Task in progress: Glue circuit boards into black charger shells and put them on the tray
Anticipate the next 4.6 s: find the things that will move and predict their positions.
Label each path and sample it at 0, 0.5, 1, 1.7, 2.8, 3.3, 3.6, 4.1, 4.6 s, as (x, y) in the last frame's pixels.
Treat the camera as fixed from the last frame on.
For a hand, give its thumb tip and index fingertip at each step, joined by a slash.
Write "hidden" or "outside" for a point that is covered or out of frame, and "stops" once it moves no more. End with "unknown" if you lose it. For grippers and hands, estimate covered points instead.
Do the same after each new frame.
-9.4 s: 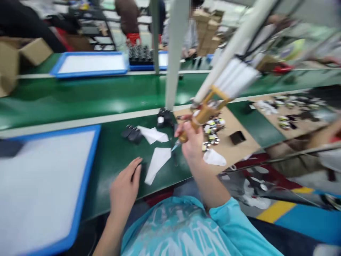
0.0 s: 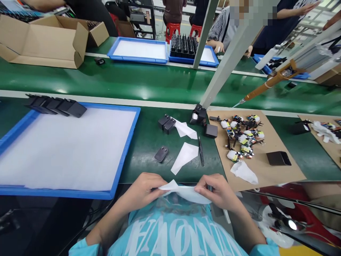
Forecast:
black charger shell: (161, 154) (161, 154) (162, 151) (160, 153) (80, 109) (60, 108) (60, 108) (75, 110) (75, 110)
white tissue: (185, 192) (192, 175) (193, 153) (190, 141) (152, 171) (150, 169) (150, 169) hidden hidden
row of black chargers: (57, 106) (57, 106) (57, 106) (57, 106) (57, 106) (45, 107) (67, 108) (66, 109) (63, 108)
left hand: (170, 188)/(173, 192) (162, 175)/(162, 177) (166, 154)/(163, 140) (153, 148)/(155, 141) (89, 112)/(80, 98) (78, 107)/(49, 88) (29, 95)/(20, 96) (48, 103)/(36, 100) (47, 104)/(35, 100)
right hand: (196, 189)/(197, 192) (209, 170)/(210, 173) (202, 149)/(201, 140) (192, 151)/(190, 147) (158, 169)/(154, 168) (142, 160)/(135, 146) (92, 140)/(88, 125) (71, 116)/(78, 102) (72, 116)/(77, 102)

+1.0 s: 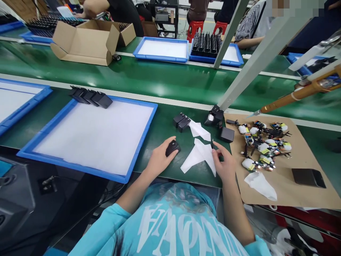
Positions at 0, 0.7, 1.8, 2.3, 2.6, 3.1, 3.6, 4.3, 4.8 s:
black charger shell: (173, 148) (171, 149) (107, 101) (92, 99) (92, 99) (102, 102) (102, 102) (100, 101) (99, 101)
white tissue: (205, 154) (204, 141) (163, 165) (161, 163) (161, 163) hidden hidden hidden hidden
row of black chargers: (91, 97) (91, 97) (91, 97) (81, 97) (96, 99) (96, 100) (93, 100) (89, 100) (83, 99)
left hand: (177, 151)/(176, 138) (166, 144)/(168, 137) (113, 105)/(107, 91) (105, 100)/(85, 82) (71, 86)/(65, 87) (83, 95)/(75, 91) (82, 95)/(74, 91) (80, 95)/(71, 92) outside
right hand: (214, 151)/(214, 142) (205, 152)/(203, 148) (168, 164)/(164, 163) (155, 153)/(149, 140) (114, 129)/(112, 116) (99, 107)/(105, 95) (99, 106)/(105, 95) (100, 107)/(105, 95) (103, 113)/(106, 97)

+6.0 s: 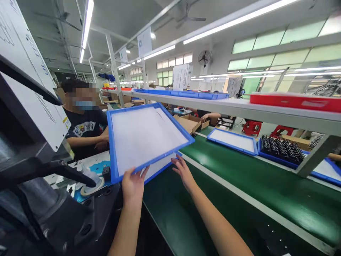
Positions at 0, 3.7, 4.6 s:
blue tray with white liner: (159, 166) (133, 141) (133, 141)
blue tray with white liner: (147, 137) (168, 74) (159, 79)
left hand: (137, 167)/(131, 156) (176, 192)/(179, 186) (139, 108)/(129, 103)
right hand: (178, 161)/(176, 154) (196, 72)/(193, 74) (201, 84)/(202, 81)

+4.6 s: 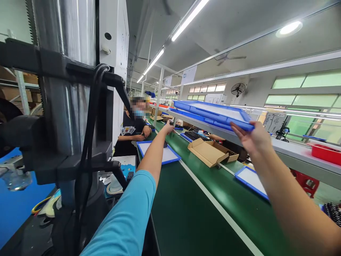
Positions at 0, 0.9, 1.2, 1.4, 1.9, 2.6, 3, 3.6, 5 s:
blue tray with white liner: (213, 114) (163, 134) (163, 141) (164, 140) (156, 132) (156, 132) (156, 132) (156, 132) hidden
left hand: (174, 127)/(167, 121) (181, 203)/(184, 199) (181, 203)/(184, 198) (181, 203)/(184, 197) (181, 203)/(184, 196) (179, 203)/(183, 199) (179, 203)/(183, 200) (179, 203)/(183, 200) outside/(228, 240)
right hand: (250, 124)/(251, 121) (182, 140)/(181, 138) (177, 145)/(176, 144) (177, 145)/(176, 145) (166, 155)/(166, 155) (194, 230)/(192, 219) stops

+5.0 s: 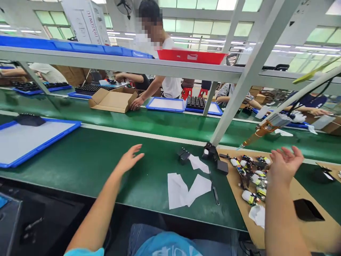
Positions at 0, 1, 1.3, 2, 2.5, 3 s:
gold glue dispenser: (265, 129) (258, 140) (252, 151) (220, 127) (214, 128) (213, 129)
black charger shell: (182, 153) (174, 160) (174, 162) (176, 163) (173, 157) (173, 158)
left hand: (141, 155)/(140, 147) (176, 167)/(179, 154) (178, 164)/(181, 155) (178, 166)/(176, 159) (176, 159)/(174, 152) (177, 160)/(175, 152)
right hand: (270, 150)/(289, 146) (251, 145)/(258, 139) (241, 150)/(242, 145) (212, 130)/(207, 129) (210, 133)/(203, 130) (210, 133)/(204, 129)

